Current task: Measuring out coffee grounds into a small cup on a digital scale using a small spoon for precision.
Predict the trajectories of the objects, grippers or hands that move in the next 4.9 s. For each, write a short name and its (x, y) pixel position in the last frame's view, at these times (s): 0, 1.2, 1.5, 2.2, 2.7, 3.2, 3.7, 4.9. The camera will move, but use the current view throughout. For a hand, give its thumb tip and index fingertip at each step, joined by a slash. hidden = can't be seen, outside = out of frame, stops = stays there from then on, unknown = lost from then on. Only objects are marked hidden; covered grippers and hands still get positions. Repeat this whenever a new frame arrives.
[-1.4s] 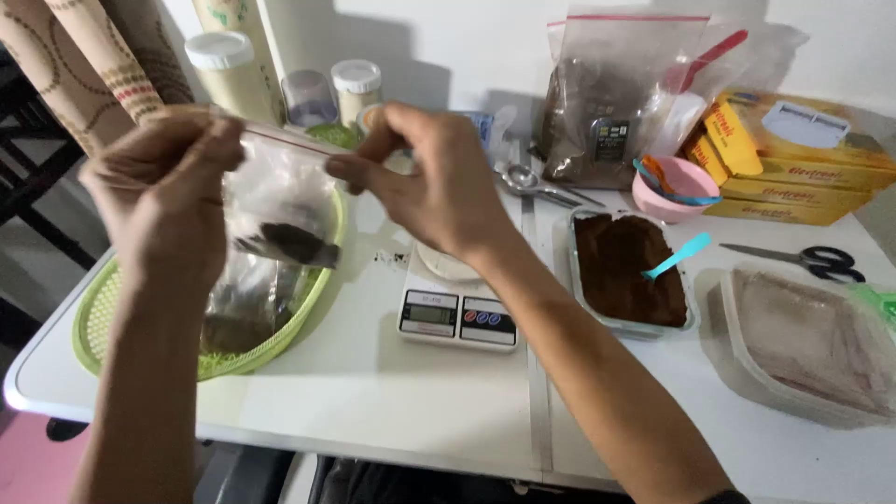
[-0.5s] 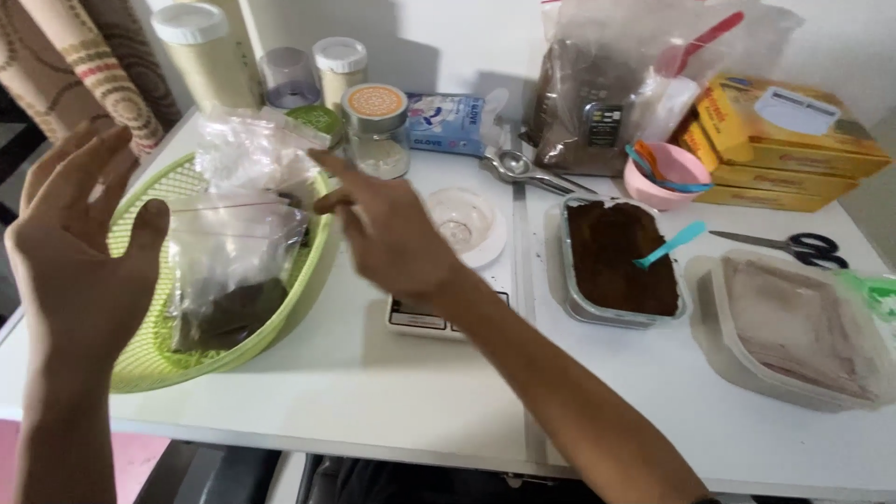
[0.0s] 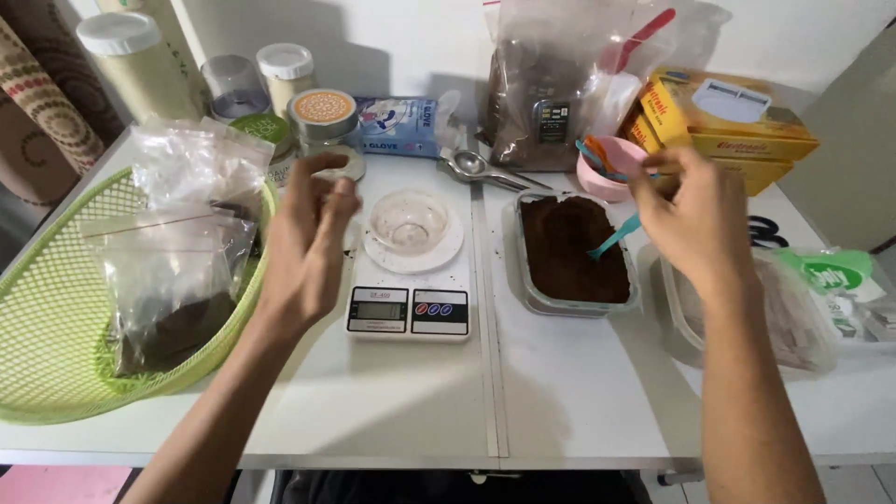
small turquoise plastic spoon: (616, 235) (614, 220) (605, 218) (591, 243) (605, 241) (644, 219) (633, 228) (625, 227)
left hand: (343, 184)/(348, 160) (329, 210)/(337, 231) (333, 214)/(338, 233) (340, 220)/(341, 246) (343, 222)/(344, 254) (345, 213)/(345, 257) stops
right hand: (627, 169)/(640, 175) (618, 216)/(610, 218) (618, 213)/(607, 212) (603, 254)/(585, 249) (617, 225)/(610, 232) (660, 191)/(647, 211) (650, 203)/(637, 219) (654, 201)/(641, 215)

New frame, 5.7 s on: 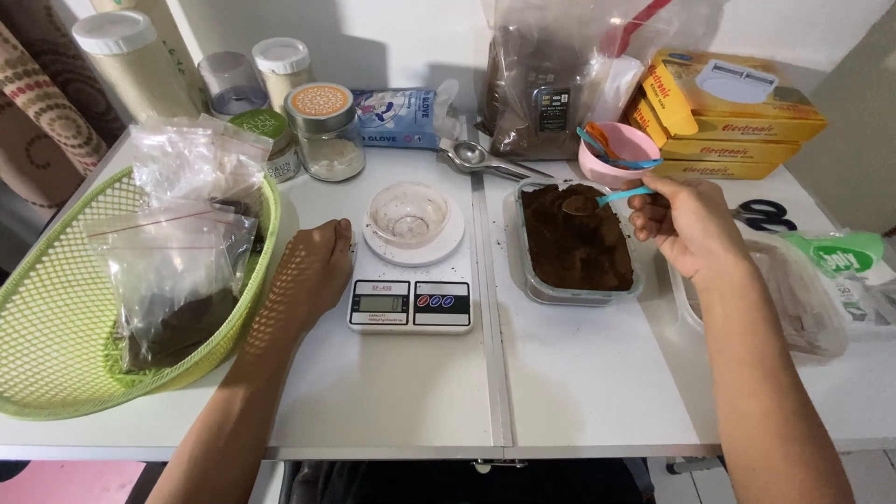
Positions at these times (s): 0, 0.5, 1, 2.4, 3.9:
small turquoise plastic spoon: (609, 197) (524, 178) (430, 194) (621, 198) (612, 206)
right hand: (641, 174)/(640, 190) (553, 148)/(541, 163) (433, 186)/(428, 192) (651, 165)/(633, 182) (642, 175)/(633, 195)

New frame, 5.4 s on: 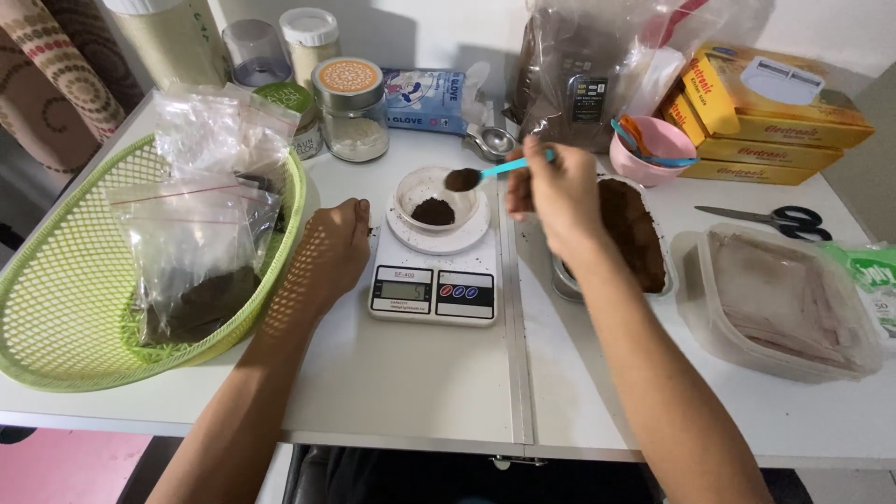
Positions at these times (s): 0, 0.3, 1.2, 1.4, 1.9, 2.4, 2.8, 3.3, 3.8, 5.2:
small turquoise plastic spoon: (500, 169) (462, 178) (651, 188) (639, 202) (646, 211) (646, 208) (646, 211) (643, 198) (613, 192) (447, 196)
right hand: (532, 137)/(511, 158) (467, 176)/(460, 181) (667, 164)/(655, 188) (654, 175)/(634, 199) (666, 182)/(648, 206) (682, 184)/(671, 203) (681, 189)/(688, 209) (678, 175)/(686, 198) (646, 168)/(645, 181) (459, 187)/(450, 190)

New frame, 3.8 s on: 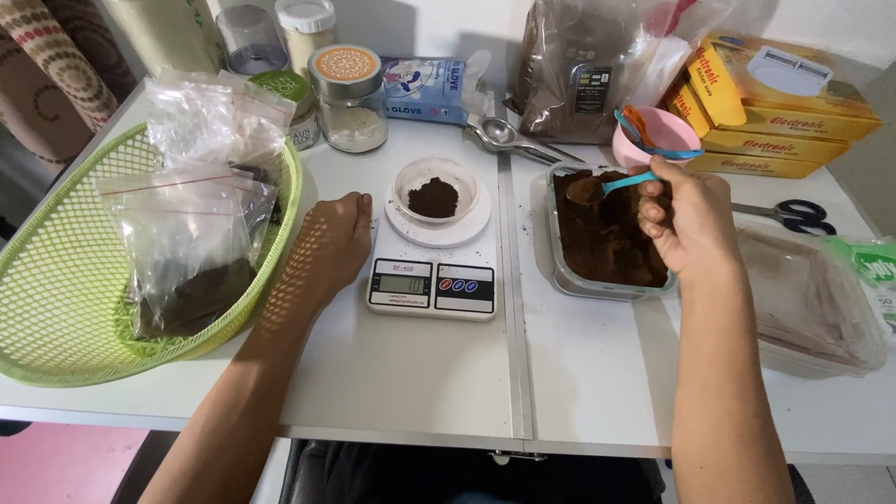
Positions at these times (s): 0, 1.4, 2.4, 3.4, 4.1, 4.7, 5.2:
small turquoise plastic spoon: (616, 183) (447, 187) (664, 187) (664, 199) (658, 203) (663, 194) (662, 189)
right hand: (650, 159)/(649, 172) (459, 178)/(450, 181) (686, 150)/(683, 192) (696, 163)/(687, 194) (693, 174)/(675, 195) (701, 174)/(711, 196) (703, 171)/(710, 191)

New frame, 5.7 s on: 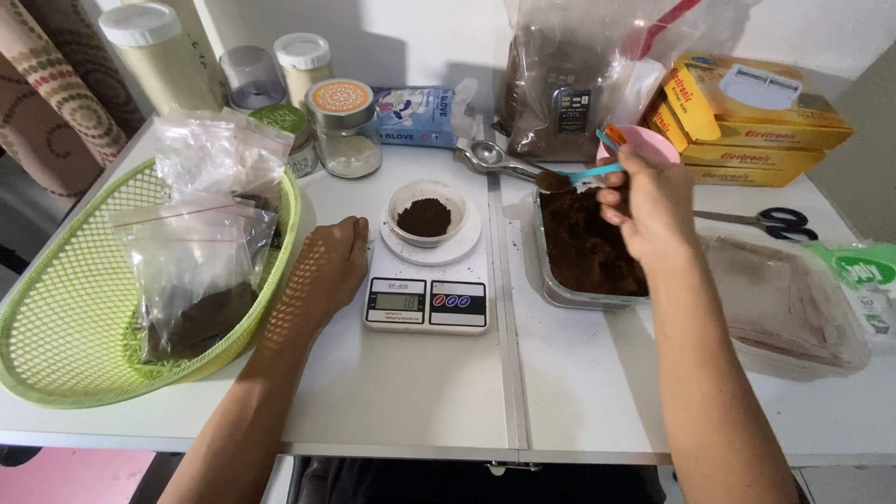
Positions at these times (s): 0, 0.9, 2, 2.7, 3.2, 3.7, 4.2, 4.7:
small turquoise plastic spoon: (582, 175) (539, 166) (535, 177) (463, 190) (488, 176) (544, 165) (649, 180) (627, 168)
right hand: (624, 139)/(601, 156) (565, 148)/(547, 159) (565, 143)/(546, 165) (483, 156)/(471, 176) (513, 142)/(497, 163) (575, 128)/(559, 148) (677, 140)/(681, 175) (653, 136)/(640, 160)

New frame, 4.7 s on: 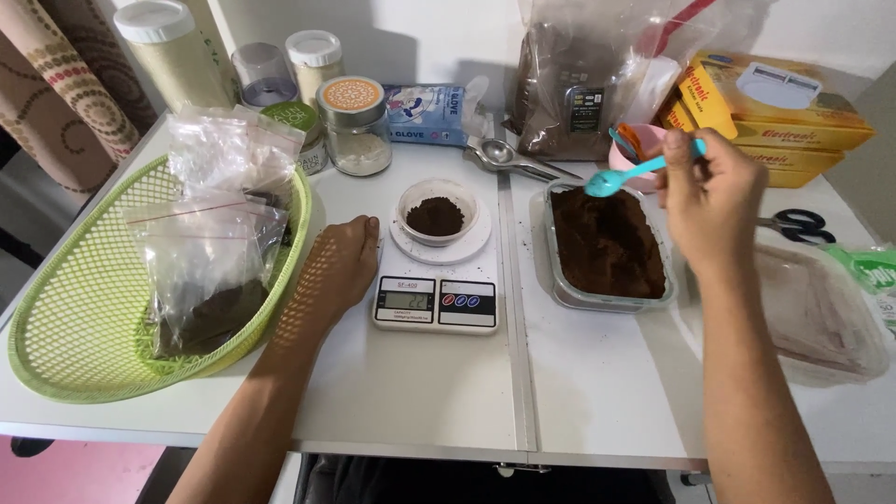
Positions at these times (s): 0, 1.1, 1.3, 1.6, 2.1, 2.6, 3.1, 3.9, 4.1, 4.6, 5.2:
small turquoise plastic spoon: (643, 168) (477, 191) (497, 182) (567, 169) (667, 185) (597, 159) (477, 189) (492, 184) (498, 185) (500, 184) (470, 202)
right hand: (670, 135)/(656, 160) (499, 159)/(486, 179) (523, 149)/(508, 167) (611, 134)/(587, 154) (686, 148)/(674, 182) (632, 130)/(607, 151) (484, 160)/(482, 196) (519, 156)/(501, 172) (527, 155)/(509, 171) (529, 154)/(511, 171) (482, 175)/(475, 199)

